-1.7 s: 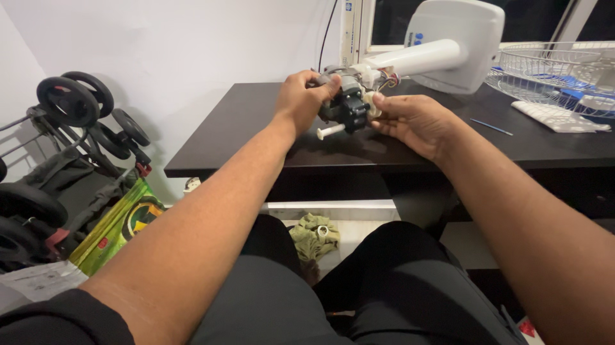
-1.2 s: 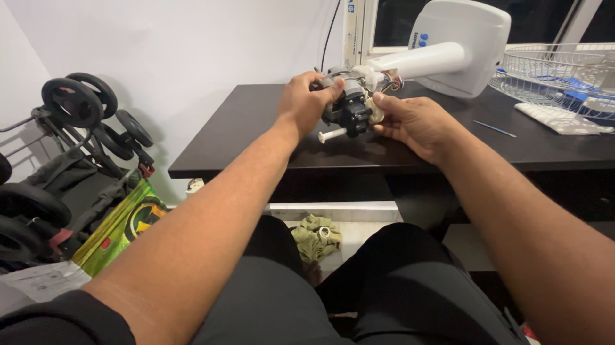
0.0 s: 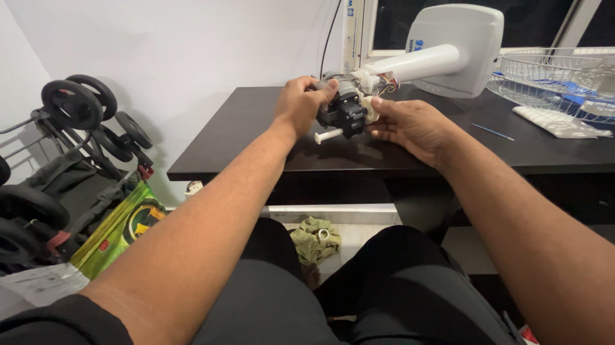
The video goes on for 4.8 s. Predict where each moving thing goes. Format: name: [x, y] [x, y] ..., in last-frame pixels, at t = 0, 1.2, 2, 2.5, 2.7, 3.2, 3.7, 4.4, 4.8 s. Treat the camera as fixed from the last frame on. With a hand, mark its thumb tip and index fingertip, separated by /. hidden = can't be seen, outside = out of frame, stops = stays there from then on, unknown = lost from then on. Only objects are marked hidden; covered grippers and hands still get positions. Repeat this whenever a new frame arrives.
thin blue brush: [493, 131] [493, 131] [493, 131] [493, 131] [493, 131] [493, 131] [493, 131] [485, 127] [400, 124]
left hand: [336, 81]/[329, 98] [341, 90]/[328, 92] [342, 82]/[331, 95] [341, 83]/[330, 97] [341, 86]/[330, 94] [336, 79]/[331, 92] [334, 77]/[342, 86] [333, 83]/[339, 97] [333, 80]/[337, 95]
right hand: [377, 97]/[366, 113] [374, 105]/[366, 117] [380, 100]/[368, 107] [381, 93]/[366, 109] [379, 98]/[366, 111] [375, 105]/[362, 121] [400, 105]/[390, 116] [488, 130]/[493, 133] [414, 126]/[410, 119]

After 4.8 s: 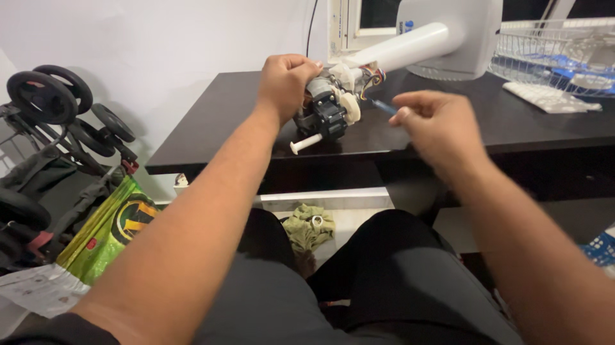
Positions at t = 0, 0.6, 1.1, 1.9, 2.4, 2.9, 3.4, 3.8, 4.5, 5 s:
thin blue brush: [389, 109] [408, 77] [364, 76] [360, 93] stops
left hand: [319, 64]/[323, 80] [321, 60]/[326, 84] [319, 64]/[313, 94] [316, 66]/[314, 95] [317, 64]/[315, 92] [317, 65]/[319, 91] [316, 67]/[315, 97] [316, 67]/[315, 95] stops
right hand: [404, 111]/[399, 104] [408, 84]/[403, 67] [370, 84]/[377, 79] [365, 86]/[368, 90] [368, 83]/[371, 86] [369, 85]/[370, 87] [367, 85]/[371, 88] [367, 84]/[365, 88] [370, 80]/[362, 90] [371, 82]/[361, 91]

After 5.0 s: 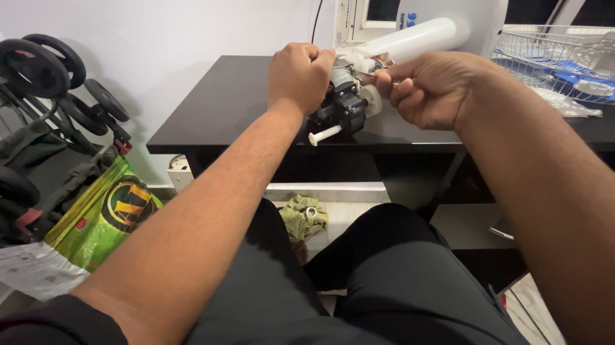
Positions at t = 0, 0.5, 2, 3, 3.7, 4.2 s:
white table fan with exposed motor: [398, 43] [396, 41] [395, 31] [398, 31] [395, 35] [400, 33]
thin blue brush: [375, 76] [372, 74] [362, 79] [360, 76] [359, 73] [362, 77]
right hand: [382, 70]/[371, 79] [374, 67]/[366, 80] [368, 76]/[370, 83] [368, 78]/[374, 78] [365, 75]/[370, 79] [374, 81]/[373, 77]

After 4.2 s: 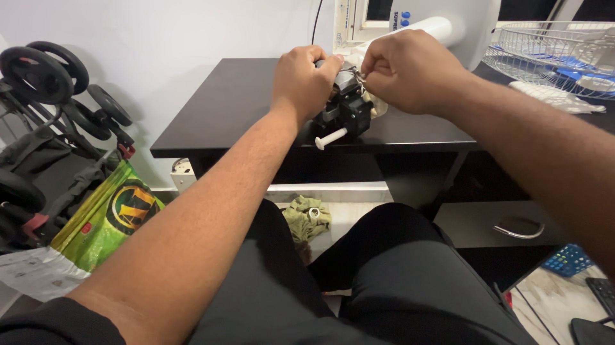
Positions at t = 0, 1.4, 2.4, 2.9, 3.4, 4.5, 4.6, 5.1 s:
white table fan with exposed motor: [400, 33] [398, 43] stops
thin blue brush: [362, 78] [377, 102] [374, 106] [372, 103] hidden [366, 105] stops
right hand: [375, 81]/[373, 77] [381, 92]/[378, 104] [377, 96]/[376, 108] [379, 91]/[375, 102] [369, 93]/[374, 104] [366, 98]/[369, 106] [369, 93]/[369, 105] [369, 102]/[366, 110]

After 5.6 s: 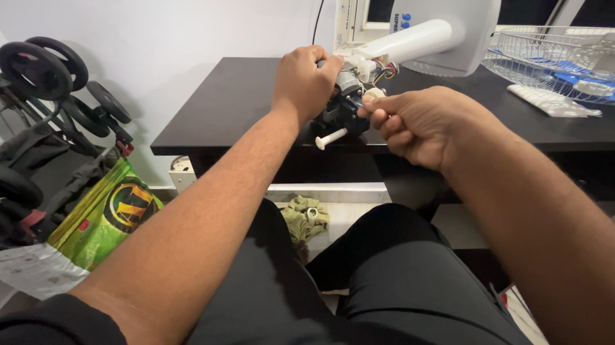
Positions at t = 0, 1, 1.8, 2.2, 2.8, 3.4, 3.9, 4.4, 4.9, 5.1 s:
thin blue brush: [366, 107] hidden hidden hidden hidden [396, 134] [396, 140] [410, 130] [421, 151] [419, 146]
left hand: [336, 58]/[334, 78] [338, 57]/[335, 75] [338, 58]/[334, 77] [337, 60]/[334, 80] [333, 55]/[334, 76] [329, 54]/[331, 73] [331, 53]/[332, 75] [351, 61]/[341, 66] [369, 64]/[333, 44] [397, 96]/[345, 45]
right hand: [370, 99]/[370, 112] [359, 102]/[365, 114] [364, 104]/[373, 107] [362, 108]/[379, 105] [373, 106]/[379, 115] [404, 133]/[392, 122] [396, 141]/[394, 129] [414, 132]/[408, 116] [414, 122]/[407, 122] [420, 115]/[414, 117]

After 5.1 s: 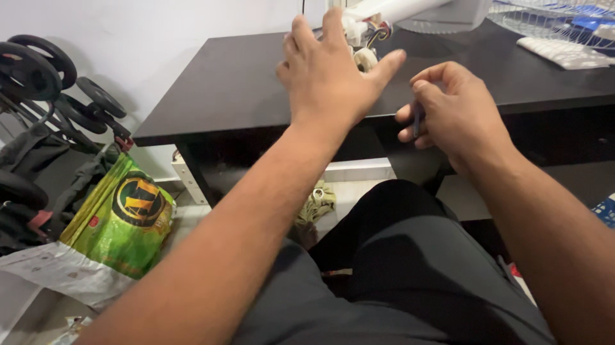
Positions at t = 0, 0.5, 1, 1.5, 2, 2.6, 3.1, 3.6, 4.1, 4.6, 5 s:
white table fan with exposed motor: [396, 8] [386, 10] [407, 20] [403, 27] [400, 25] [395, 28] [393, 29] [392, 28] [393, 25] [392, 24] [394, 28]
thin blue brush: [417, 115] [411, 119] [354, 87] [297, 55] [280, 57] [279, 65] [281, 64] [280, 61] [275, 58] hidden hidden
left hand: [390, 62]/[330, 9] [336, 81]/[308, 20] [296, 88]/[295, 22] [256, 86]/[279, 35] [257, 76]/[263, 49] [263, 76]/[267, 56] [262, 77]/[265, 55] [263, 77]/[266, 55] [265, 76]/[267, 54] [265, 93]/[263, 44] [269, 97]/[265, 47]
right hand: [417, 81]/[410, 84] [415, 79]/[403, 84] [377, 82]/[366, 86] [300, 59]/[292, 62] [291, 50]/[282, 52] [290, 56]/[282, 65] [293, 54]/[286, 66] [293, 52]/[286, 61] [282, 46]/[277, 60] [279, 50]/[275, 70] [290, 68]/[293, 72]

